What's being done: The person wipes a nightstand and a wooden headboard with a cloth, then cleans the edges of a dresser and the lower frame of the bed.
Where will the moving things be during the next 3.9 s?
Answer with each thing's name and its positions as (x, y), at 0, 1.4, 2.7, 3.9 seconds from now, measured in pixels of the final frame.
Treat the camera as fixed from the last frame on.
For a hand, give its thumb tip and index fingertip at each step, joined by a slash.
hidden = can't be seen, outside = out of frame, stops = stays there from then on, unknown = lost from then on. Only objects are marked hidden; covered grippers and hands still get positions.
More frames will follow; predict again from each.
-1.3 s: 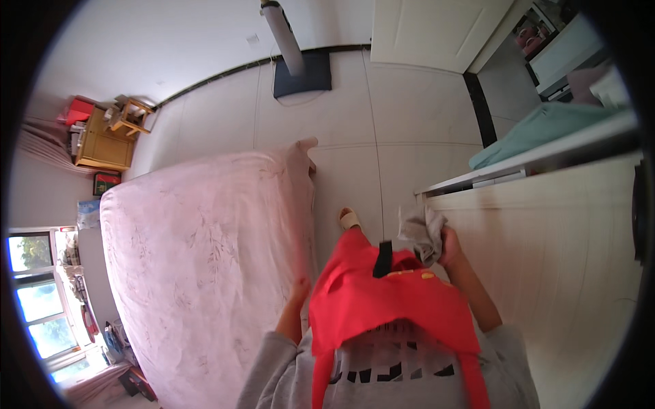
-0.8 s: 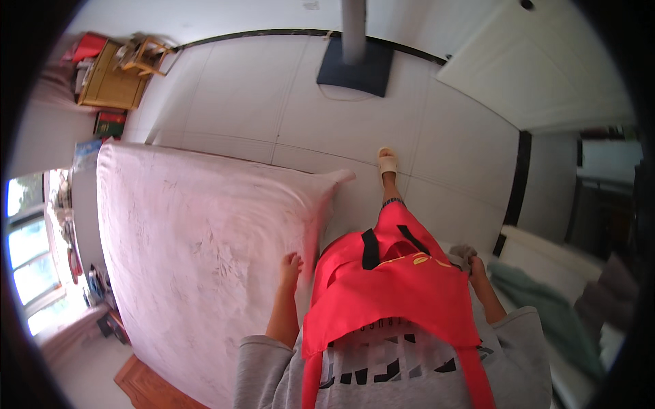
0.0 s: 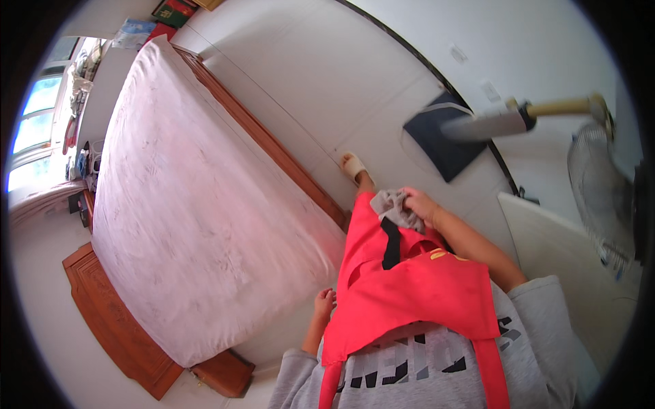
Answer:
gray cleaning cloth: (394, 209) (181, 17) (101, 33) (65, 152)
left hand: (324, 292)/(325, 290) (162, 32)/(169, 31) (110, 42)/(114, 43) (65, 160)/(63, 160)
right hand: (394, 205)/(386, 199) (177, 7)/(188, 17) (100, 33)/(100, 37) (64, 144)/(66, 145)

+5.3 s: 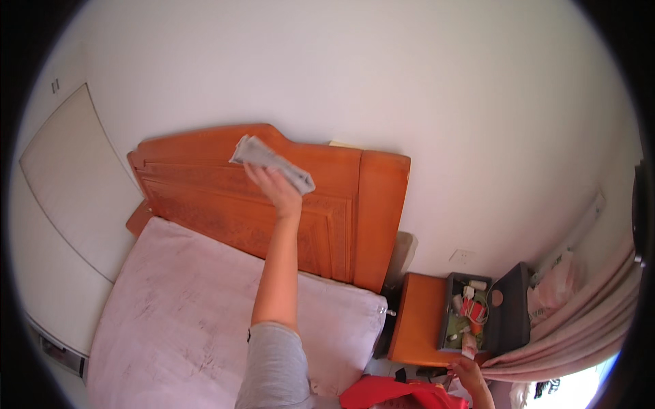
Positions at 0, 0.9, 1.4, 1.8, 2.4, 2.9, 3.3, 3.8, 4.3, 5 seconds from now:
gray cleaning cloth: (272, 162) (386, 170) (349, 168) (368, 171) (218, 137) (172, 139) (177, 160) (273, 183) (211, 180) (199, 194)
left hand: (263, 169)/(251, 154) (394, 183)/(389, 162) (359, 171)/(347, 155) (379, 186)/(376, 164) (222, 136)/(217, 126) (175, 139)/(170, 138) (184, 161)/(178, 159) (284, 185)/(266, 175) (215, 178)/(210, 182) (206, 196)/(200, 194)
right hand: (444, 366)/(441, 366) (409, 307)/(404, 304) (439, 286)/(433, 287) (412, 191)/(406, 188) (406, 165)/(407, 162) (408, 164)/(417, 164) (406, 162)/(416, 162) (410, 163)/(419, 162) (425, 164)/(430, 159) (410, 157)/(418, 158)

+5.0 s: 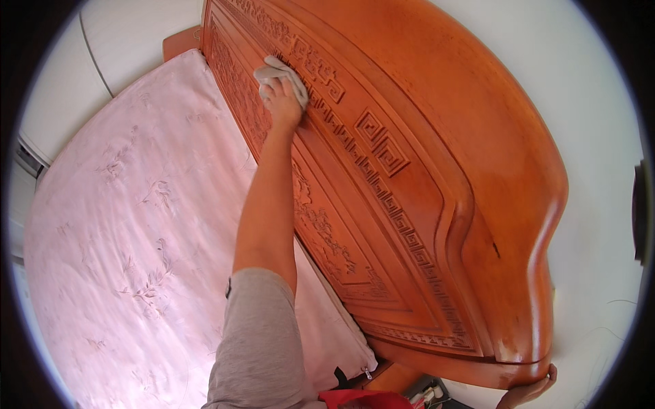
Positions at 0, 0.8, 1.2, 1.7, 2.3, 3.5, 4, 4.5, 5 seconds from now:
gray cleaning cloth: (281, 82) (336, 223) (284, 160) (371, 327) (367, 324) (458, 356) (530, 351) outside (376, 398)
left hand: (289, 95)/(282, 83) (339, 218)/(323, 204) (279, 159)/(267, 154) (346, 313)/(335, 305) (361, 312)/(347, 305) (462, 347)/(471, 340) (530, 352)/(543, 341) outside (294, 404)/(293, 396)
right hand: (543, 379)/(542, 367) (549, 380)/(550, 368) (547, 381)/(552, 368) (544, 376)/(547, 362) (539, 369)/(545, 358) (537, 365)/(543, 357) outside outside (354, 400)/(369, 396)

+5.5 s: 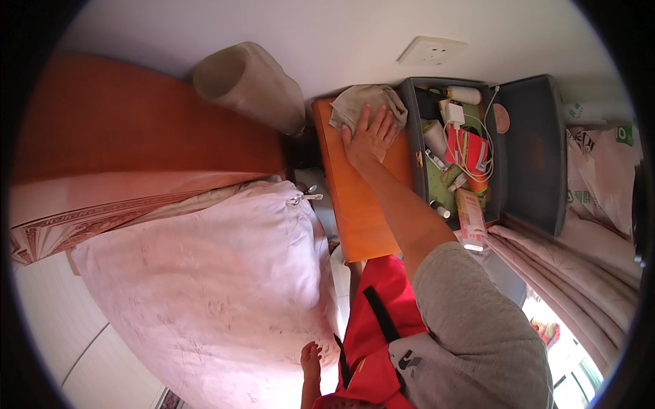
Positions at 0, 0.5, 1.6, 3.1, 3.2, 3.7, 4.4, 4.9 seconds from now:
gray cleaning cloth: (367, 108) (340, 127) (357, 245) hidden hidden (265, 156) (333, 157) (360, 234)
left hand: (307, 348)/(307, 343) (308, 335)/(308, 329) (295, 326)/(295, 318) (271, 241)/(218, 237) (270, 241)/(216, 236) (270, 231)/(216, 229) (268, 227)/(216, 228) (269, 224)/(217, 222)
right hand: (336, 135)/(361, 111) (314, 143)/(313, 118) (355, 257)/(340, 252) (272, 144)/(265, 150) (275, 144)/(269, 150) (257, 137)/(256, 136) (326, 150)/(318, 137) (347, 234)/(337, 221)

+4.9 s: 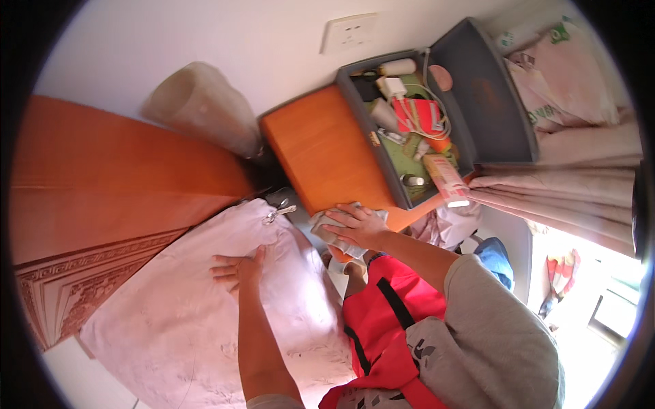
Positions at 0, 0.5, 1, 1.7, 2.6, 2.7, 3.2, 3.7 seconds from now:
gray cleaning cloth: (346, 229) (378, 230) (445, 190) (401, 243) (342, 224) (364, 210) (331, 228) (430, 222)
left hand: (256, 247)/(205, 260) (238, 247)/(197, 256) (381, 193)/(370, 192) (402, 199)/(389, 193) (409, 203)/(388, 196) (411, 200)/(391, 194) (407, 201)/(389, 192) (396, 223)/(380, 211)
right hand: (334, 233)/(320, 223) (369, 241)/(356, 227) (444, 200)/(437, 187) (371, 235)/(373, 218) (332, 233)/(328, 214) (347, 218)/(349, 197) (317, 238)/(302, 226) (430, 239)/(419, 223)

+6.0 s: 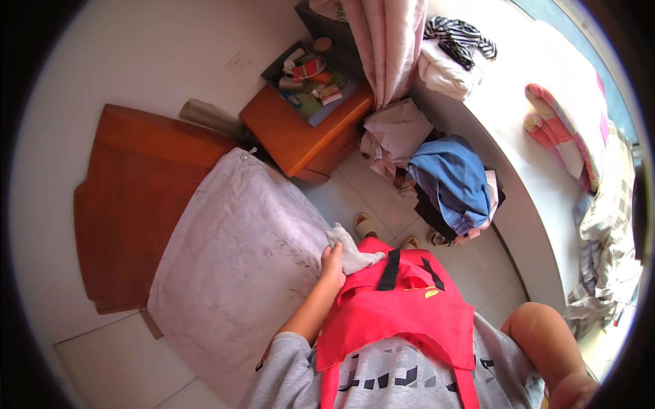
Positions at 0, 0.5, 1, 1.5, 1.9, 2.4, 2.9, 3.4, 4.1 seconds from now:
gray cleaning cloth: (351, 252) (322, 229) (342, 200) (365, 98) (300, 146) (331, 170) (367, 110) (377, 104) (313, 170)
left hand: (332, 243)/(333, 239) (308, 227)/(310, 223) (306, 222)/(304, 217) (290, 248)/(278, 242) (287, 244)/(275, 244) (284, 245)/(273, 242) (286, 236)/(275, 237) (285, 237)/(272, 239) (282, 243)/(273, 241)

